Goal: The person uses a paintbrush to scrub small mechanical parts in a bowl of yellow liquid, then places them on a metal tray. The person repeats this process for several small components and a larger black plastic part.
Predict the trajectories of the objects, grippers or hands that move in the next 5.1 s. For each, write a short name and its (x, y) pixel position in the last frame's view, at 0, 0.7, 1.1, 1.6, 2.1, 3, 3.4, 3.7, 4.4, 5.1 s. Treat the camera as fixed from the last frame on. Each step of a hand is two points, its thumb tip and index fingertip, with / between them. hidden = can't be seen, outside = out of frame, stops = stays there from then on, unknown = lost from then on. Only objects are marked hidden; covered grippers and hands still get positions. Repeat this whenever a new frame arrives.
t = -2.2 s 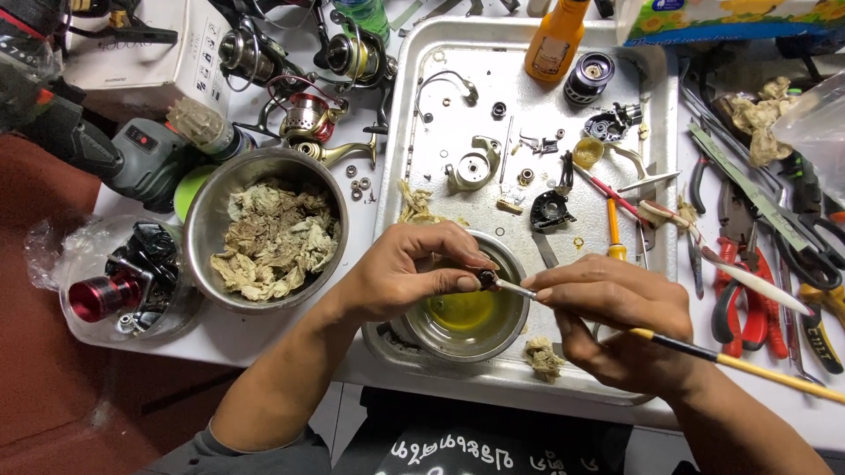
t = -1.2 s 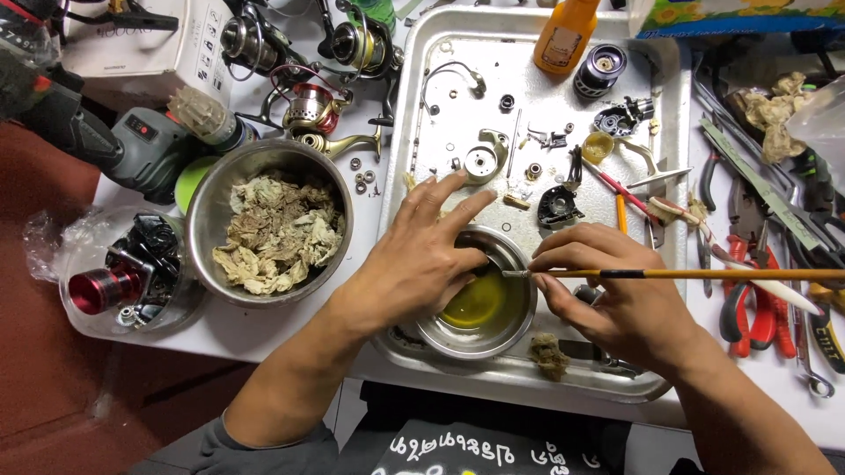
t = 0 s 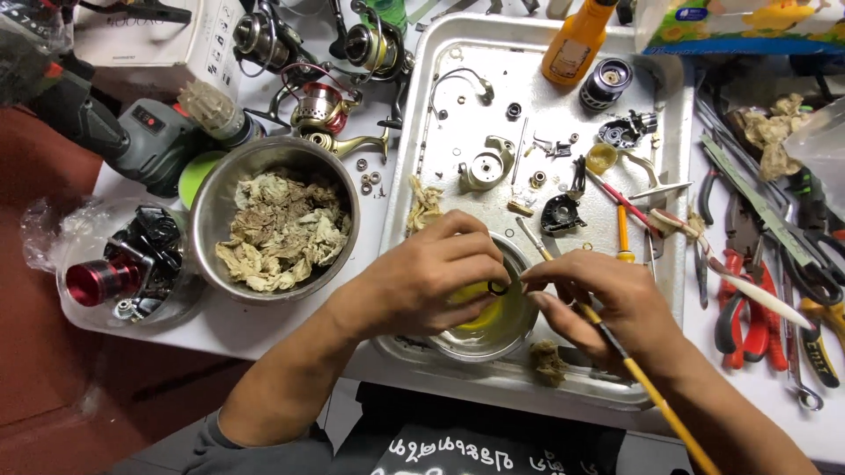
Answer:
long yellow paintbrush with black band: (615, 344) (586, 315) (656, 289) (603, 335) (601, 360) (610, 328) (610, 328) (607, 316) (608, 308) (653, 294)
small black ring: (498, 286) (511, 208) (495, 227) stops
flat silver washer: hidden hidden hidden hidden hidden (464, 299) (464, 298) (465, 300) (474, 292) (483, 284)
left hand: (496, 301)/(504, 278) (478, 264)/(467, 240) (466, 287)/(463, 262) (449, 296)/(452, 274) (447, 293)/(447, 278) (466, 297)/(453, 295) (464, 302)/(458, 290) (464, 304)/(460, 288) (466, 302)/(459, 289) (479, 295)/(464, 280)
right hand: (533, 297)/(527, 283) (521, 220)/(527, 207) (561, 240)/(536, 216) (487, 325)/(489, 315) (484, 325)/(471, 315) (493, 318)/(494, 305) (491, 310)/(490, 302) (489, 312)/(489, 302) (484, 312)/(486, 298) (540, 295)/(529, 288)

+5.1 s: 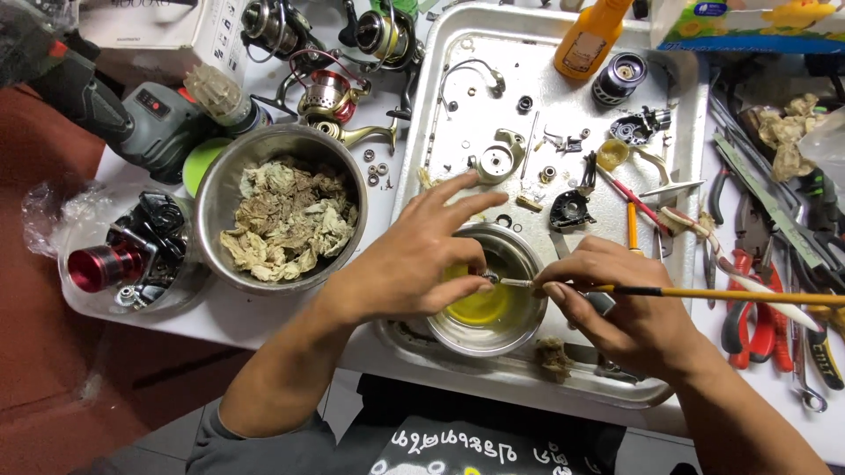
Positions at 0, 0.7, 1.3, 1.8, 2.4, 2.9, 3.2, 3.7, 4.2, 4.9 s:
long yellow paintbrush with black band: (667, 292) (652, 340) (653, 340) (663, 343) (657, 313) (689, 304) (674, 348) (668, 350) (693, 317) (624, 376)
flat silver washer: (491, 278) (489, 272) (490, 264) (492, 265) (513, 299) (508, 272) (507, 268) (506, 270) (507, 272) (519, 293)
left hand: (487, 289)/(472, 274) (493, 271)/(478, 274) (491, 265)/(476, 268) (494, 267)/(477, 269) (504, 296)/(493, 300) (497, 285)/(492, 281) (496, 284)/(488, 281) (495, 284)/(486, 279) (496, 285)/(490, 279) (474, 289)/(477, 267)
right hand: (550, 290)/(538, 283) (540, 302)/(528, 293) (544, 299)/(529, 285) (551, 284)/(542, 277) (521, 300)/(521, 296) (569, 275)/(556, 266) (539, 307)/(537, 288) (539, 310)/(531, 293) (562, 291)/(556, 279) (546, 307)/(533, 291)

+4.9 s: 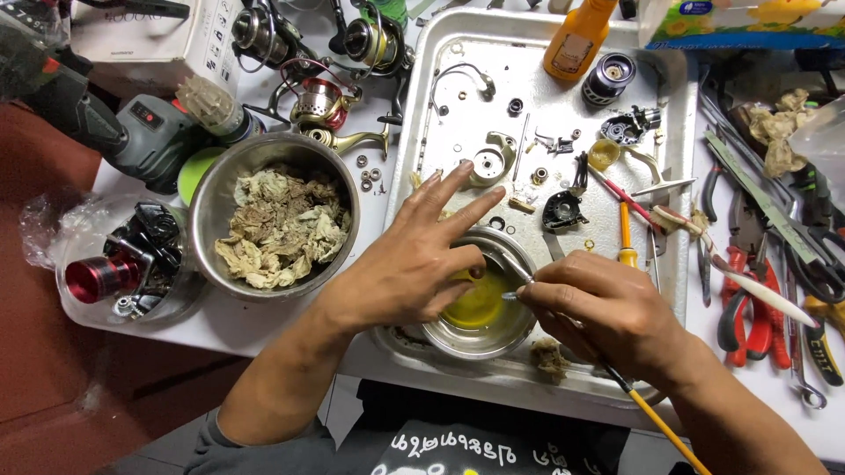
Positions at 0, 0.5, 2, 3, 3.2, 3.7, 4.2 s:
long yellow paintbrush with black band: (614, 376) (613, 383) (664, 310) (633, 329) (603, 347) (620, 329) (610, 319)
flat silver washer: (510, 296) (512, 297) (491, 280) (496, 278) (500, 284) (494, 275) (486, 276)
left hand: (468, 292)/(469, 270) (492, 315)/(488, 276) (495, 293)/(481, 268) (503, 288)/(497, 263) (504, 297)/(505, 269) (499, 288)/(492, 263) (486, 289)/(479, 267)
right hand: (536, 308)/(524, 293) (534, 312)/(523, 294) (537, 297)/(527, 290) (536, 286)/(533, 260) (523, 289)/(523, 268) (541, 270)/(533, 264) (555, 260)/(545, 245)

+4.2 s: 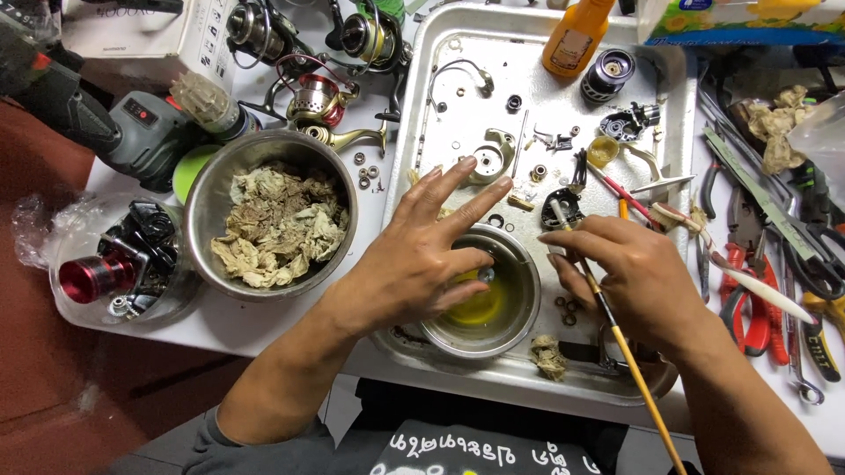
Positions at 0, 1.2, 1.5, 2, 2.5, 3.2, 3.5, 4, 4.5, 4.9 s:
long yellow paintbrush with black band: (610, 317) (661, 322) (604, 343) (611, 298) (626, 292) (702, 312) (701, 307) (702, 335) (676, 365) (659, 366)
flat silver washer: (486, 274) (484, 274) (505, 274) (546, 225) (528, 227) stops
left hand: (485, 288)/(479, 265) (489, 286)/(473, 269) (493, 278)/(488, 267) (465, 261)/(460, 233) (442, 281)/(443, 269) (441, 276)/(424, 292) (437, 287)/(427, 289) (476, 285)/(480, 277) (495, 266)/(489, 232) (496, 266)/(488, 231)
right hand: (554, 258)/(544, 243) (572, 267)/(559, 244) (520, 288)/(519, 266) (555, 219)/(554, 211) (572, 223)/(564, 202) (599, 259)/(580, 223) (594, 262)/(570, 230) (585, 297)/(549, 274) (554, 312)/(542, 299) (541, 308)/(534, 295)

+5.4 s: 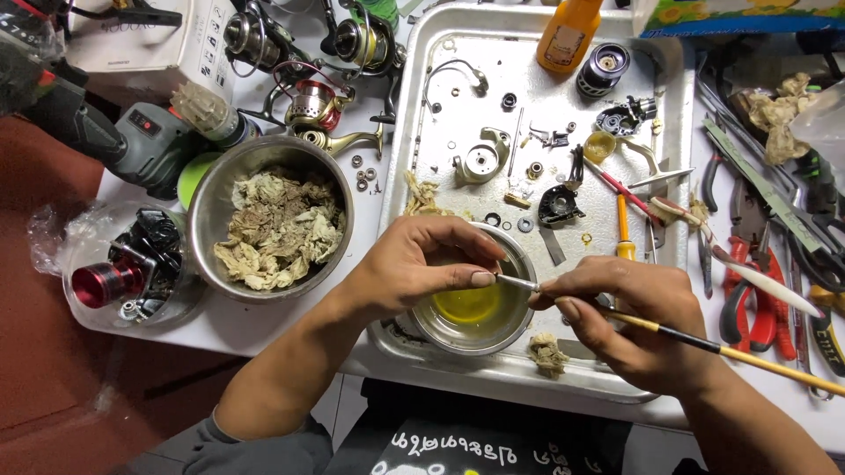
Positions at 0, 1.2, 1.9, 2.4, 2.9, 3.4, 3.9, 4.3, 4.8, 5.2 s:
long yellow paintbrush with black band: (687, 339) (678, 359) (640, 388) (659, 390) (633, 407) (641, 402) (673, 384) (684, 384) (673, 393) (684, 390)
left hand: (488, 285)/(502, 256) (489, 271)/(502, 267) (490, 271)/(499, 259) (491, 273)/(502, 267) (486, 273)/(494, 273) (487, 275)/(498, 269) (485, 280)/(495, 276) (488, 283)/(496, 282) (491, 283)/(497, 281) (489, 281)/(496, 273)
right hand: (563, 306)/(543, 291) (550, 310)/(555, 292) (536, 319)/(546, 304) (544, 316)/(552, 302) (536, 327)/(546, 307) (536, 325)/(545, 304) (546, 323)/(547, 306) (549, 323)/(552, 310) (544, 320)/(551, 309) (563, 310)/(569, 307)

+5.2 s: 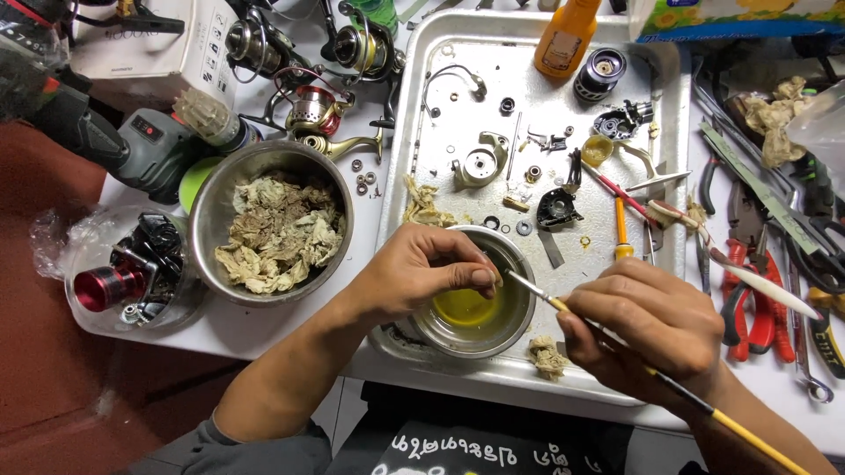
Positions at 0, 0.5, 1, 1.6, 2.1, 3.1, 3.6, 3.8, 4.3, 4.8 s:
long yellow paintbrush with black band: (681, 391) (661, 390) (668, 379) (672, 372) (695, 358) (713, 346) (713, 338) (727, 340) (786, 339) (818, 326)
left hand: (488, 284)/(494, 275) (487, 272)/(495, 265) (491, 270)/(496, 271) (491, 270)/(496, 269) (492, 274)/(494, 264) (477, 270)/(480, 258) (456, 282)/(436, 301) (480, 260)/(467, 262) (497, 247)/(465, 257) (518, 179)/(491, 201)
right hand: (561, 311)/(567, 308) (546, 312)/(552, 305) (550, 308)/(555, 301) (553, 304)/(556, 300) (566, 297)/(568, 300) (583, 283)/(584, 294) (585, 276)/(589, 287) (598, 276)/(600, 285) (655, 269)/(652, 282) (694, 249)/(685, 261)

